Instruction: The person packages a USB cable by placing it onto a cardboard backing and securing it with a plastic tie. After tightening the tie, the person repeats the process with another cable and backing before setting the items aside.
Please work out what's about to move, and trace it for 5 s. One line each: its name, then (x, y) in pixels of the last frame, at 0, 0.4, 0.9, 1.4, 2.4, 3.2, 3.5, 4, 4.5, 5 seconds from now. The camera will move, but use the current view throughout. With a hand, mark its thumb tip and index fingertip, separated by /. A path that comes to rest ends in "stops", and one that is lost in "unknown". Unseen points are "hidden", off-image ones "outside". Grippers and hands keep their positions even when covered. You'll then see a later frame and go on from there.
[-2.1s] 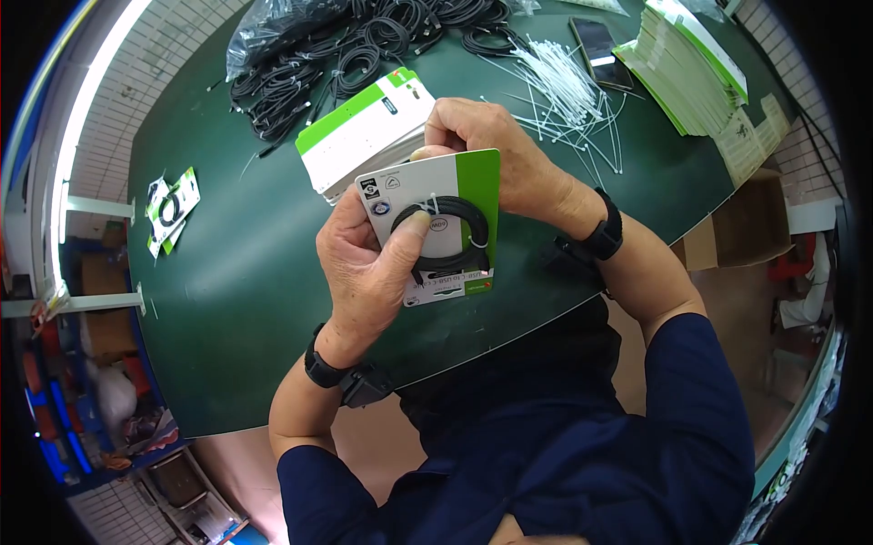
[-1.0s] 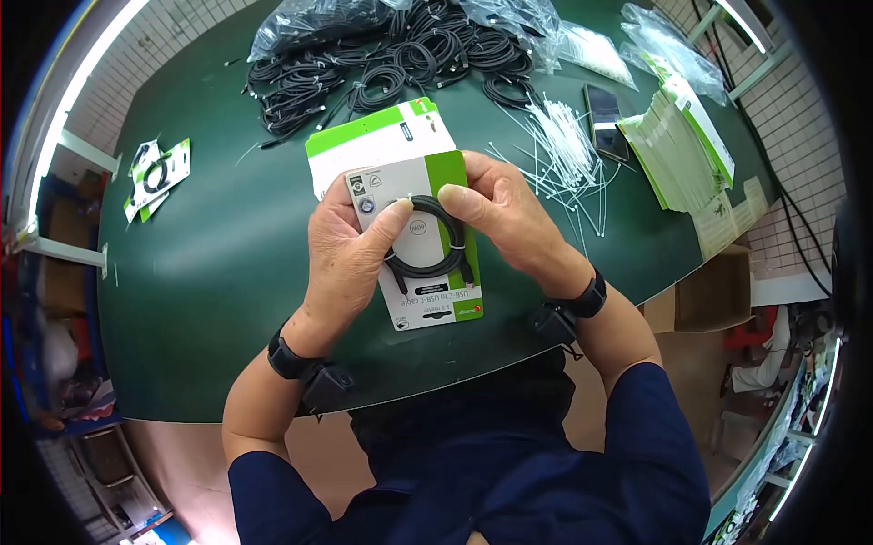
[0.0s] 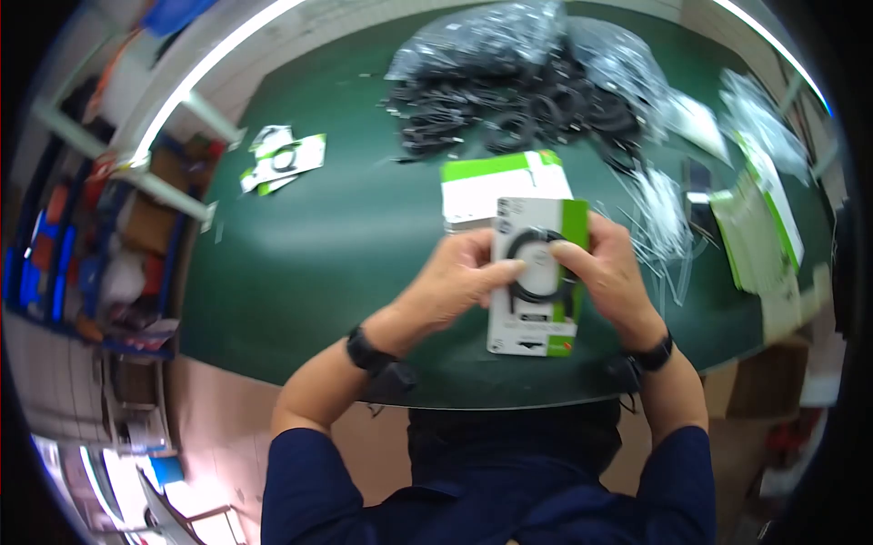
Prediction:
green and white card with black cable attached: (537, 277) (377, 168) (290, 158) stops
coiled black USB cable: (507, 131) (507, 131) (507, 131) (514, 126) (565, 195) (569, 233) (569, 239) (556, 236) (564, 238) (551, 210)
left hand: (523, 266)/(524, 261) (343, 164)/(349, 162) (452, 152)/(453, 145) (502, 158)/(502, 141) (535, 196)/(560, 179) (533, 234)/(550, 232) (536, 238)/(554, 235) (529, 242)/(535, 216) (527, 252)/(526, 205) (549, 249)/(550, 221)
right hand: (553, 246)/(547, 232) (556, 241)/(552, 233) (546, 248)/(544, 247) (548, 253)/(549, 254) (585, 218)/(560, 210) (597, 214)/(585, 272) (591, 221)/(592, 281) (568, 258)/(553, 258) (569, 265)/(554, 254) (569, 234)/(551, 223)

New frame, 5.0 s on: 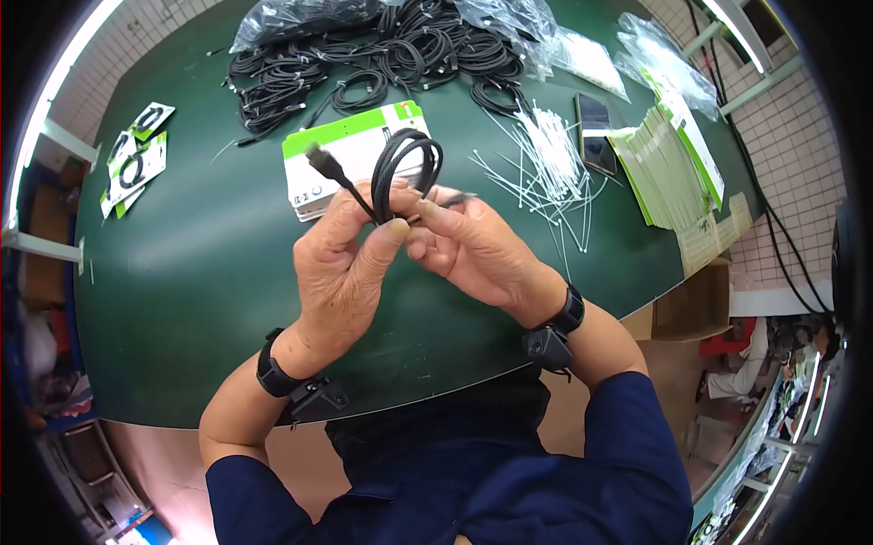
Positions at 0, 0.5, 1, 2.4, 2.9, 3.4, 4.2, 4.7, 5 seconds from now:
coiled black USB cable: (405, 177) (395, 179) (449, 143) (368, 226) (370, 250) (393, 228) (386, 231) (400, 207) (405, 174)
left hand: (410, 229)/(404, 192) (389, 241)/(412, 191) (422, 235)/(426, 209) (391, 219)/(379, 191) (374, 228)/(373, 198) (404, 245)/(403, 210) (374, 217)/(387, 188) (359, 188)/(311, 108) (445, 261)/(471, 189)
right hand: (436, 202)/(411, 191) (445, 198)/(410, 216) (505, 148)/(469, 142) (367, 231)/(362, 240) (365, 264)/(358, 259) (408, 277)/(399, 279) (407, 222)/(407, 250) (430, 193)/(413, 220) (460, 175)/(427, 198)

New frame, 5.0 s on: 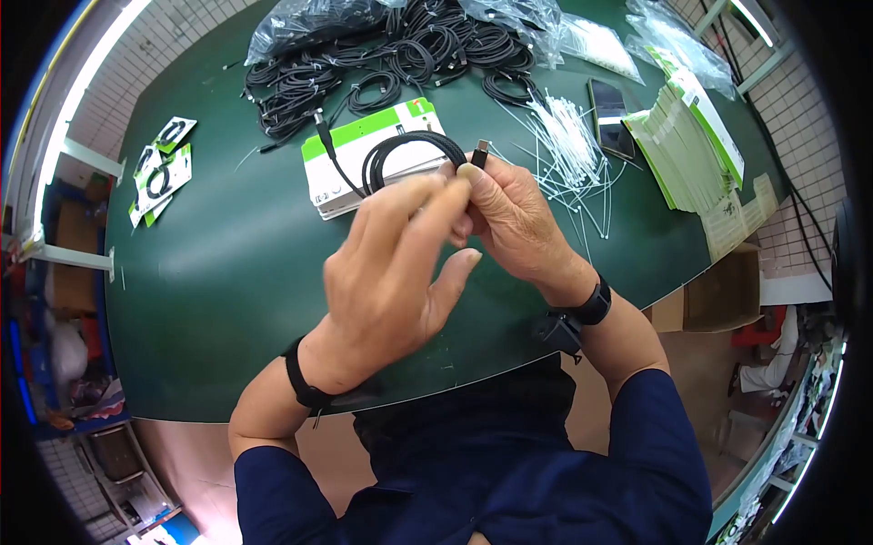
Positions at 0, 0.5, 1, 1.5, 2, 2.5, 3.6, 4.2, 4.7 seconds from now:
coiled black USB cable: (413, 166) (411, 185) (409, 184) (411, 212) (415, 182) (471, 120) (393, 198) (381, 228) (374, 248)
green and white backing card: (374, 150) (374, 150) (374, 150) (374, 150) (374, 150) (395, 146) (406, 256) (369, 291) (384, 256)
left hand: (456, 248)/(467, 174) (457, 245)/(460, 176) (434, 248)/(442, 243) (420, 273)/(433, 265) (413, 233)/(423, 230) (386, 188)/(381, 114) (385, 268)/(385, 258) (356, 283)/(399, 286) (386, 291)/(400, 268)
right hand: (465, 164)/(437, 188) (444, 187)/(438, 153) (471, 220)/(458, 158) (451, 264)/(434, 235) (446, 239)/(442, 221) (478, 167)/(479, 149) (403, 245)/(398, 228) (401, 274)/(395, 263) (407, 283)/(398, 270)

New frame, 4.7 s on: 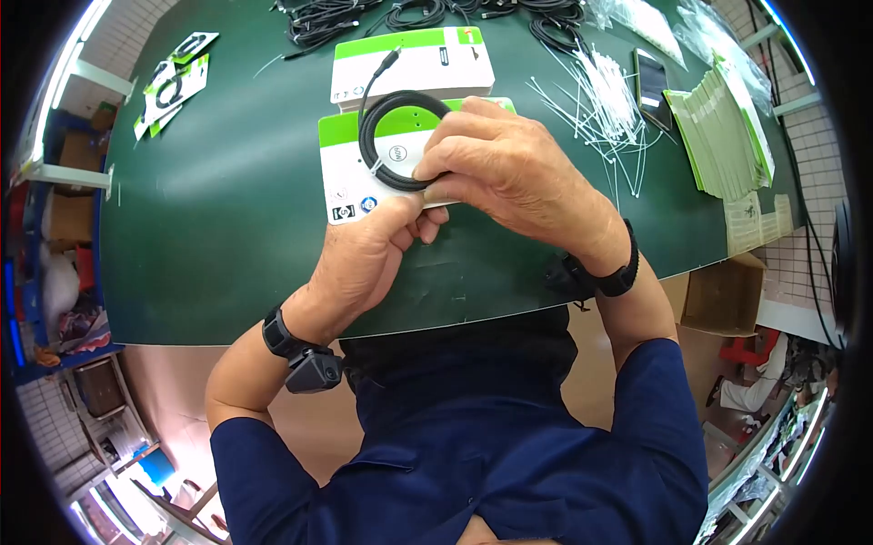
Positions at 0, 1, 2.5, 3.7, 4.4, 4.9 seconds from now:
coiled black USB cable: (408, 140) (395, 131) (378, 132) (579, 355) (580, 355) (591, 345)
green and white backing card: (413, 158) (394, 150) (406, 142) (481, 282) (475, 297) (478, 292)
white plastic zip tie: hidden hidden (546, 71) (543, 152) (489, 215) (472, 210)
left hand: (412, 192)/(430, 171) (384, 118)/(397, 116) (375, 132)/(369, 114) (450, 278)/(475, 253) (448, 282)/(473, 259) (454, 271)/(479, 238)
right hand: (438, 187)/(432, 167) (423, 194)/(410, 160) (558, 89)/(567, 91) (488, 179)/(494, 162) (460, 238)/(464, 211) (469, 244)/(457, 220)

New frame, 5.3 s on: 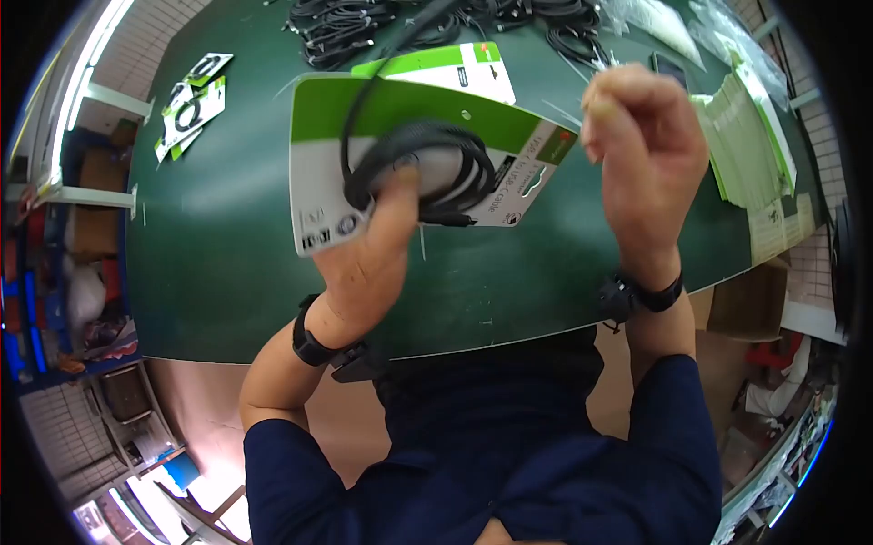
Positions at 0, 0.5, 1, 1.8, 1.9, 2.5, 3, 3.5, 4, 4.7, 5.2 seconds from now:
coiled black USB cable: (420, 170) (438, 85) (441, 87) (466, 92) (465, 89) (482, 84) (469, 73) (463, 72) (476, 88) (494, 88) (492, 85)
green and white backing card: (426, 157) (464, 85) (460, 82) (458, 85) (456, 82) (476, 78) (472, 74) (468, 71) (476, 85) (488, 89) (484, 77)
white plastic zip tie: (423, 243) (451, 162) (458, 181) (472, 189) (476, 185) (472, 196) (468, 200) (467, 213) (488, 192) (514, 106) (494, 163)
left hand: (410, 168)/(388, 141) (432, 85)/(410, 61) (433, 92)/(407, 72) (450, 102)/(438, 81) (448, 103)/(436, 78) (456, 98)/(436, 63) (451, 86)/(425, 53) (450, 89)/(434, 57) (455, 92)/(419, 53) (481, 108)/(465, 72) (469, 105)/(450, 62)
right hand: (579, 115)/(597, 77) (479, 171)/(470, 159) (469, 203)/(467, 202) (480, 156)/(471, 150) (479, 153)/(470, 146) (480, 160)/(479, 148) (470, 199)/(478, 188) (465, 217)/(475, 207) (467, 184)/(494, 170) (508, 121)/(507, 101) (504, 177)/(492, 170)

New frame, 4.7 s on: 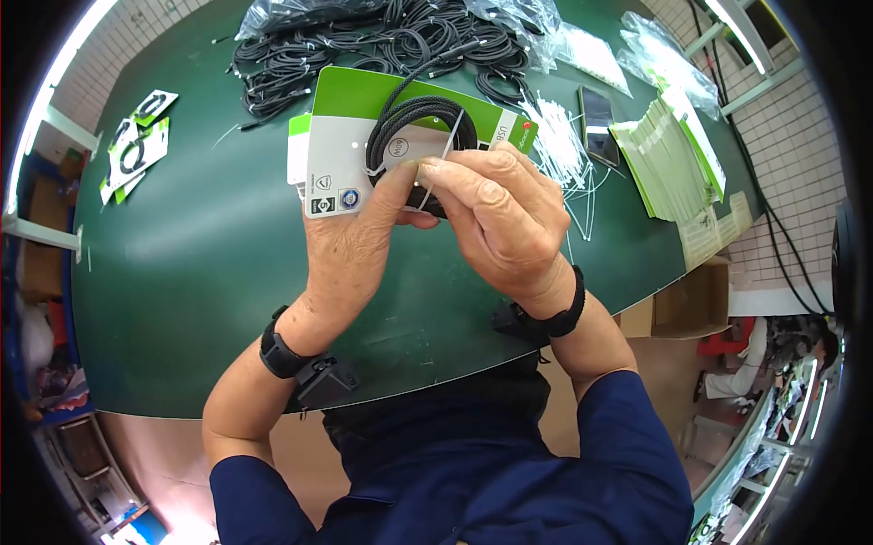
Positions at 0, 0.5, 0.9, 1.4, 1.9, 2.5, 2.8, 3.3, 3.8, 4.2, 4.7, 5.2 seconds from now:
coiled black USB cable: (421, 146) (420, 145) (418, 146) (416, 145) (418, 147) (418, 147) (422, 149) (427, 158) (425, 155) (438, 172) (458, 206) (451, 207)
green and white backing card: (416, 147) (412, 138) (411, 139) (409, 139) (411, 140) (411, 140) (413, 143) (415, 148) (417, 148) (441, 165) (458, 196) (458, 194)
white plastic zip tie: (439, 163) (422, 220) (420, 224) (419, 227) (427, 222) (422, 231) (422, 232) (416, 224) (419, 216) (425, 227) (421, 246) (441, 233)
left hand: (409, 167)/(395, 130) (398, 166)/(382, 123) (397, 166)/(381, 123) (396, 164)/(377, 122) (402, 164)/(385, 122) (397, 164)/(381, 126) (402, 167)/(387, 131) (410, 177)/(407, 158) (404, 179)/(397, 145) (421, 187)/(410, 132) (438, 217)/(433, 161) (439, 211)/(438, 160)
right hand: (434, 177)/(433, 161) (431, 230)/(420, 229) (434, 223)/(422, 223) (432, 215)/(423, 217) (434, 207)/(441, 198) (429, 212)/(433, 210) (432, 205)/(433, 203) (435, 208)/(433, 203) (438, 203)/(436, 195) (532, 140)/(520, 115) (475, 206)/(443, 179) (465, 170)/(460, 169)

